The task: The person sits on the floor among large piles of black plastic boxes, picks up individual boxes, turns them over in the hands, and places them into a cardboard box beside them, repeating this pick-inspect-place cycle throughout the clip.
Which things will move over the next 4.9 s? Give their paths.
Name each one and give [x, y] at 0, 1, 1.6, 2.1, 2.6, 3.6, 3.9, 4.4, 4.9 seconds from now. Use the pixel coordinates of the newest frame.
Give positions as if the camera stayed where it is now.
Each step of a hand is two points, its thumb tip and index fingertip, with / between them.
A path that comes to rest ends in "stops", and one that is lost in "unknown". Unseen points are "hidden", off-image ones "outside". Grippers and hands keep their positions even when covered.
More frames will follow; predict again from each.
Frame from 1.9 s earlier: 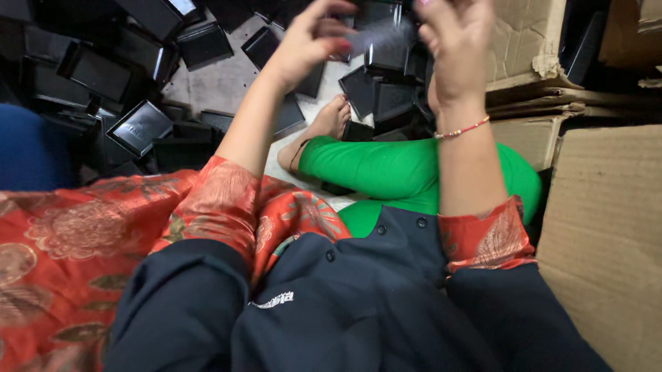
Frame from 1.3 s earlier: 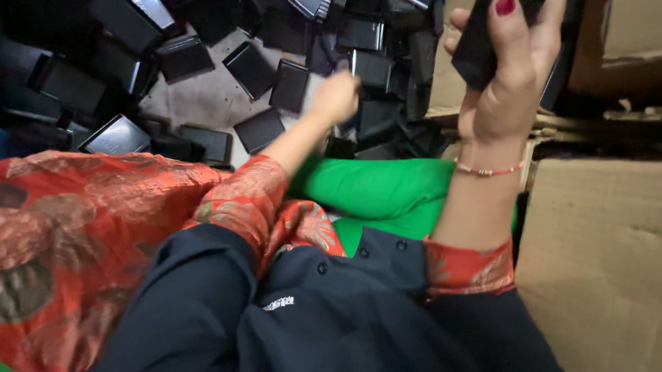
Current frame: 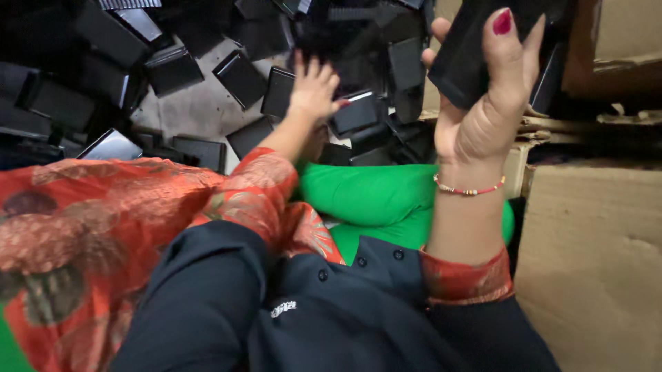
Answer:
black plastic box half: [474, 50] [406, 10] [383, 5] [397, 0] outside [370, 11] hidden hidden hidden
black plastic box half: hidden [337, 62] [362, 36] [377, 8] [378, 8] [348, 29] hidden hidden hidden
black plastic box half: hidden hidden [254, 113] [254, 113] [254, 113] [254, 113] [254, 113] [271, 104] [401, 52]
left hand: [351, 102]/[336, 73] [323, 50]/[321, 25] [365, 13]/outside [396, 45]/outside [397, 37]/outside [338, 21]/outside unknown
right hand: [504, 22]/[504, 3] [400, 7]/outside [383, 32]/outside [408, 12]/outside [418, 14]/outside [375, 47]/outside [410, 17]/outside [417, 18]/outside [373, 58]/[395, 13]

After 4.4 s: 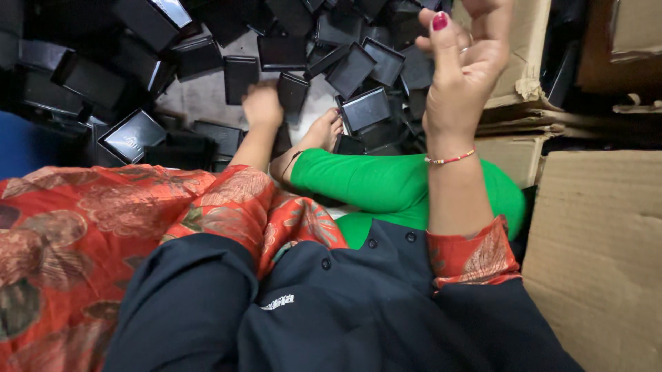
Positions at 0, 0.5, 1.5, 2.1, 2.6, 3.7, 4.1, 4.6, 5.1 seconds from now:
black plastic box half: [292, 95] [442, 22] [468, 3] [442, 28] [427, 22] hidden hidden hidden hidden
black plastic box half: hidden hidden [411, 14] [383, 4] [396, 4] hidden hidden hidden hidden
black plastic box half: [282, 53] [282, 53] [282, 53] [282, 53] [282, 53] [282, 53] [301, 56] [486, 28] [480, 24]
left hand: [276, 93]/[271, 74] [407, 39]/[417, 18] [411, 28]/outside [397, 11]/outside [412, 40]/outside unknown
right hand: [438, 18]/outside [393, 55]/[416, 14] [432, 3]/outside [415, 9]/outside [432, 14]/outside [461, 10]/outside [448, 25]/outside [430, 48]/[526, 1] [415, 31]/outside

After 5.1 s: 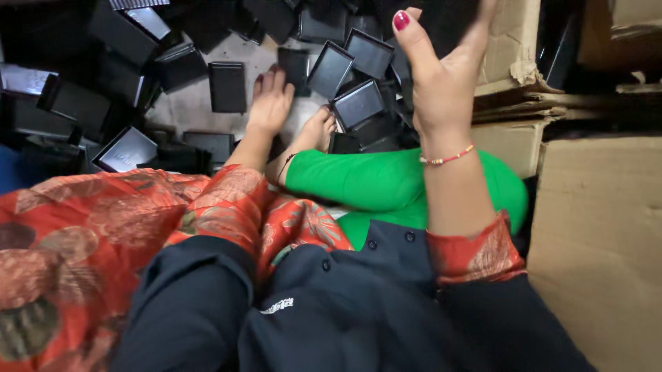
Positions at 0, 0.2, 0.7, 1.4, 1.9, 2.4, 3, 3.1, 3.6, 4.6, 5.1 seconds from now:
black plastic box half: [450, 23] [432, 40] [318, 68] hidden hidden hidden hidden hidden hidden hidden hidden
black plastic box half: [294, 70] [310, 46] [328, 19] [357, 24] [339, 23] hidden hidden hidden hidden hidden hidden
black plastic box half: [228, 87] [228, 87] [228, 87] [228, 87] [228, 87] [228, 87] [365, 31] [431, 18] [435, 34] [411, 19] outside
black plastic box half: hidden hidden hidden hidden hidden hidden hidden hidden hidden [304, 15] [352, 9]
left hand: [291, 89]/[290, 80] [291, 39]/[290, 35] outside outside [338, 22]/outside [243, 36]/[227, 10] [350, 61]/[348, 22] [384, 78]/[391, 38] [255, 47]/outside outside outside
right hand: [401, 18]/outside outside [325, 51]/outside [359, 16]/outside [353, 52]/outside outside [389, 27]/outside [399, 27]/outside [426, 47]/[436, 13] [400, 19]/outside [375, 8]/outside

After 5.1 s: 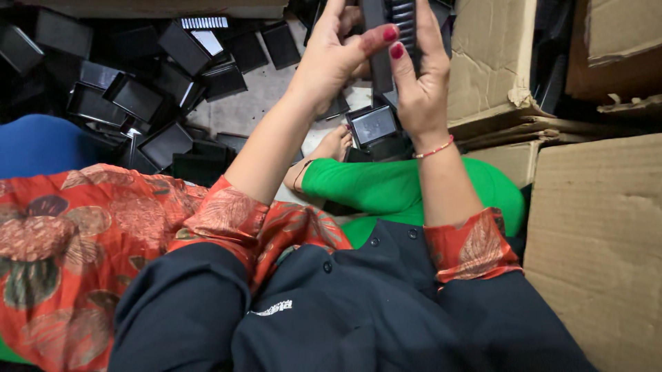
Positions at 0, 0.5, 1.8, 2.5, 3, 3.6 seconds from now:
black plastic box half: hidden hidden hidden [335, 83] [375, 72] [442, 65]
left hand: [389, 29]/outside [399, 60]/[379, 10] [316, 54]/[304, 31] [328, 102]/[299, 66] [357, 55]/[371, 43] [334, 121]/[339, 75]
right hand: [396, 47]/outside [400, 51]/[412, 4] [409, 53]/[447, 18] [397, 68]/[414, 41] [389, 65]/[410, 39] [506, 53]/[436, 22]

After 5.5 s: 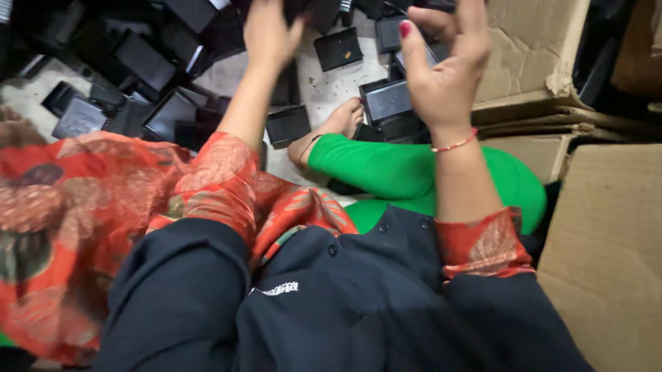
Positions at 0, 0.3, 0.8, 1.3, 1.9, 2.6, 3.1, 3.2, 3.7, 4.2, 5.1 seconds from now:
black plastic box half: hidden [297, 48] [434, 50] [502, 30] [410, 12] outside [394, 8] [398, 1] hidden hidden hidden
black plastic box half: hidden hidden hidden [323, 37] [377, 13] [390, 6] [375, 20] [381, 13] hidden hidden hidden
black plastic box half: hidden hidden hidden hidden hidden hidden hidden hidden [318, 99] [406, 28] hidden
left hand: [302, 35]/outside [309, 53]/[290, 33] outside [328, 66]/[318, 50] [370, 48]/outside outside outside [392, 10]/outside [329, 69]/[313, 32] [386, 7]/[392, 7] [316, 61]/[323, 31]
right hand: [409, 25]/outside [403, 30]/outside [475, 15]/outside [538, 29]/outside [418, 21]/outside [421, 17]/outside [384, 48]/[393, 4] [393, 42]/[405, 1] [415, 16]/outside [392, 36]/outside [447, 31]/[450, 9]

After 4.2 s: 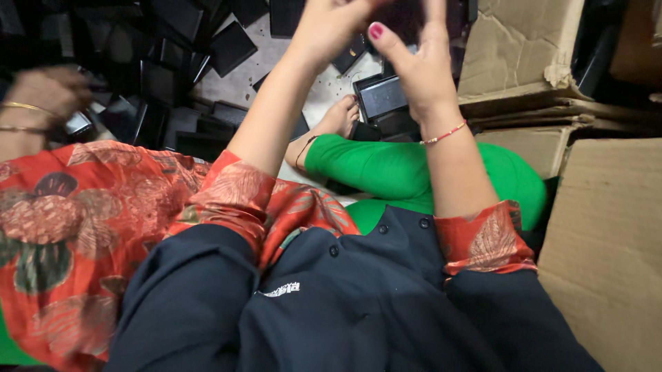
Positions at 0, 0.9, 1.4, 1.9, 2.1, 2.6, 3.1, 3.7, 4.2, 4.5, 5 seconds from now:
black plastic box half: hidden [285, 15] [330, 41] [397, 39] [390, 31] [422, 18] outside outside outside outside [385, 6]
black plastic box half: hidden [322, 94] [322, 94] [322, 94] [322, 94] [322, 94] [355, 111] [353, 74] [387, 9] [392, 12] [366, 26]
left hand: outside [308, 57]/[314, 25] [338, 29]/[332, 24] [365, 56]/[373, 39] [360, 43]/[356, 23] [315, 93]/[308, 70] [359, 128]/[356, 98] [362, 96]/[351, 43] outside outside [376, 17]/outside
right hand: [384, 30]/outside [440, 23]/outside [401, 17]/outside [407, 32]/[413, 14] [406, 22]/[418, 5] [430, 17]/outside outside [401, 11]/outside [418, 0]/outside [415, 4]/outside [376, 45]/outside

